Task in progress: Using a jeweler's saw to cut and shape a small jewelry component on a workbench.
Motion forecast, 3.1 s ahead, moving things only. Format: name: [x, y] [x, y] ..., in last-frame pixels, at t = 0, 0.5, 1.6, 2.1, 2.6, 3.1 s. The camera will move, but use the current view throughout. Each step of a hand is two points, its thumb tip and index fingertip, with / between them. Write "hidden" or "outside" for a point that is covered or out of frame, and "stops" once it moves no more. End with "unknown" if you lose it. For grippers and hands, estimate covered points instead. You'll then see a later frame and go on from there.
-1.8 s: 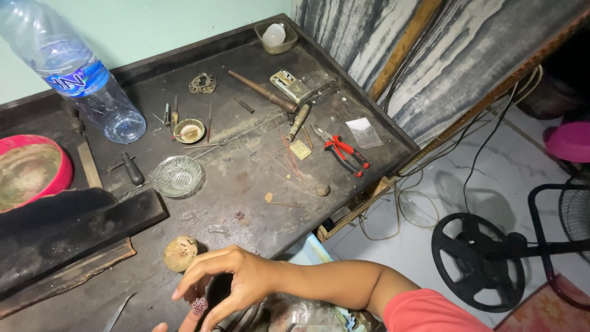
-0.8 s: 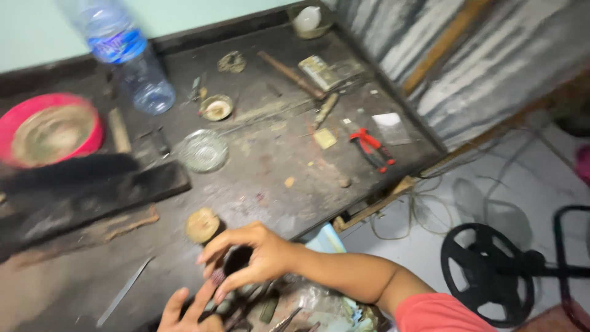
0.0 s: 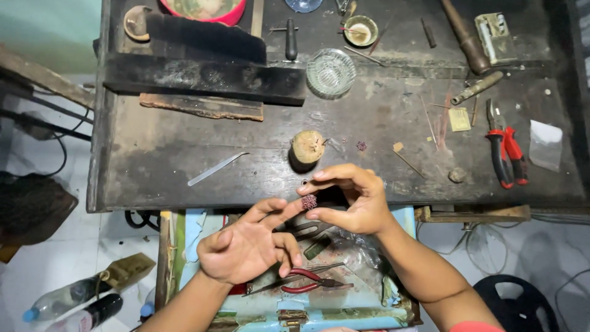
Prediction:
small purple jeweled cluster: [309, 201] [309, 203] [306, 200] [305, 198] [401, 114] [373, 122]
left hand: [230, 238]/[284, 204] [231, 240]/[286, 206] [226, 231]/[282, 200] [225, 228]/[281, 197] [226, 223]/[274, 192] [229, 214]/[274, 186]
right hand: [307, 218]/[317, 178] [308, 217]/[315, 179] [307, 212]/[310, 176] [305, 206]/[304, 189] [396, 125]/[411, 113] [373, 129]/[376, 117]

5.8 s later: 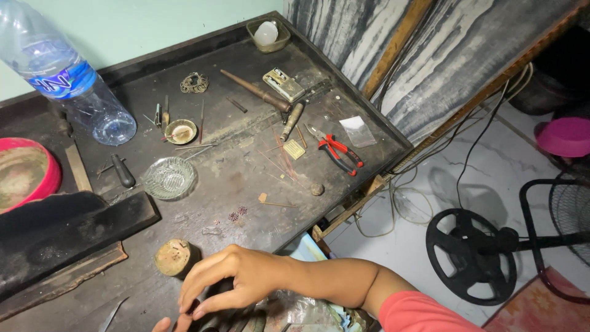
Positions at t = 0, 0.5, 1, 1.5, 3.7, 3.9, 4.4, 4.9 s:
small purple jeweled cluster: hidden [197, 305] [199, 304] [198, 302] hidden hidden [198, 243] [189, 244]
right hand: [196, 316]/[183, 309] [199, 315]/[187, 307] [200, 316]/[191, 306] [202, 318]/[187, 303] [193, 282]/[188, 273] [203, 268]/[200, 258] [203, 245]/[198, 233] [197, 243]/[194, 236]

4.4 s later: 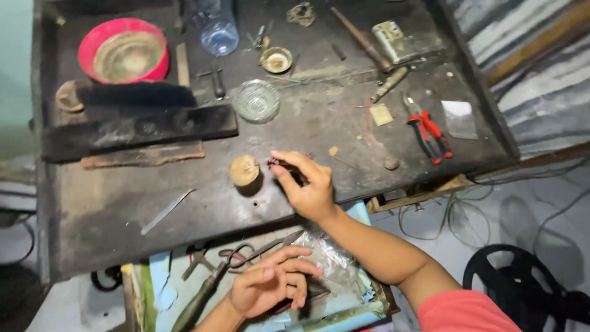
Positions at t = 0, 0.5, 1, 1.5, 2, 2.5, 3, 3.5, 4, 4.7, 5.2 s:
jeweler's saw with green handle: [214, 272] [214, 272] [215, 274] [224, 291] [232, 194] [258, 183] stops
small purple jeweled cluster: [273, 162] [266, 160] [249, 161] stops
left hand: [276, 270]/[311, 253] [238, 281]/[247, 254] [213, 297]/[208, 284] outside [231, 242]/[221, 212] [239, 228]/[231, 205] [239, 228]/[231, 204] [237, 230]/[232, 204] [237, 230]/[235, 201] [238, 226]/[237, 201] [233, 231]/[234, 205]
right hand: [275, 167]/[274, 153] [268, 163]/[268, 155] [253, 164]/[252, 157] stops

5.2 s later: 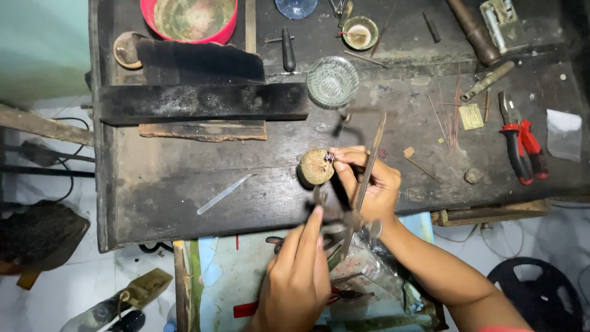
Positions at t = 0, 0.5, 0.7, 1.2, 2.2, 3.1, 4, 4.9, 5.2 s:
jeweler's saw with green handle: [347, 186] [346, 188] [344, 201] [348, 185] [342, 219] [341, 222] [340, 219] [347, 199] [345, 200]
left hand: [316, 242]/[319, 213] [317, 241]/[318, 212] [311, 251]/[313, 225] [312, 240]/[320, 209] [304, 269]/[309, 251] [307, 268]/[311, 257] [301, 269]/[310, 264] [305, 252]/[315, 223] [304, 253]/[314, 225]

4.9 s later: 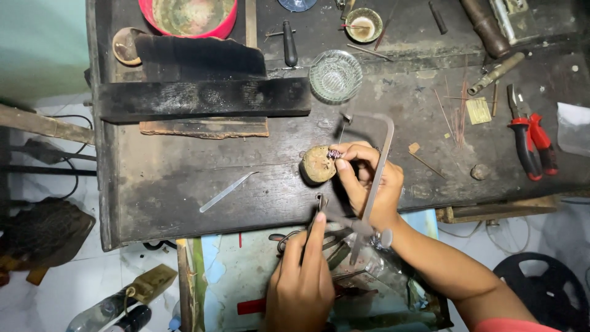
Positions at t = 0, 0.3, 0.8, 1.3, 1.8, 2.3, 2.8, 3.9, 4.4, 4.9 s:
jeweler's saw with green handle: [352, 194] [351, 195] [348, 191] [330, 209] [302, 196] [297, 183] [296, 183] [294, 195] [295, 201] [275, 194]
left hand: [310, 248]/[320, 218] [309, 249]/[319, 220] [316, 246]/[319, 217] [307, 259]/[309, 231] [308, 256]/[309, 231] [311, 244]/[310, 215] [311, 243]/[312, 216] [307, 256]/[308, 227] [307, 259]/[307, 233] [290, 251]/[291, 225]
right hand: [340, 161]/[343, 162] [340, 160]/[343, 161] [341, 160]/[343, 161] [338, 161]/[342, 161] [341, 159]/[343, 160] [341, 159]/[344, 160] [341, 158]/[344, 162] [340, 159]/[343, 161] [340, 159]/[344, 160] [346, 157]/[355, 157]

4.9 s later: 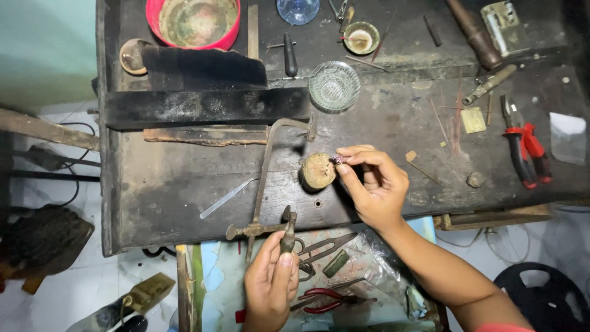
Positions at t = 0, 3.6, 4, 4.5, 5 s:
jeweler's saw with green handle: [274, 201] [261, 189] [276, 198] [336, 205] [331, 199]
small purple jeweled cluster: [337, 159] [341, 163] [330, 159] [325, 163] [326, 162]
left hand: [288, 258]/[289, 232] [279, 243]/[278, 224] [290, 252]/[286, 227] [307, 256]/[307, 229] [304, 245]/[304, 219]
right hand: [343, 165]/[351, 165] [345, 168]/[345, 161] [337, 164]/[336, 162] [332, 167]/[334, 165] [333, 168]/[336, 161]

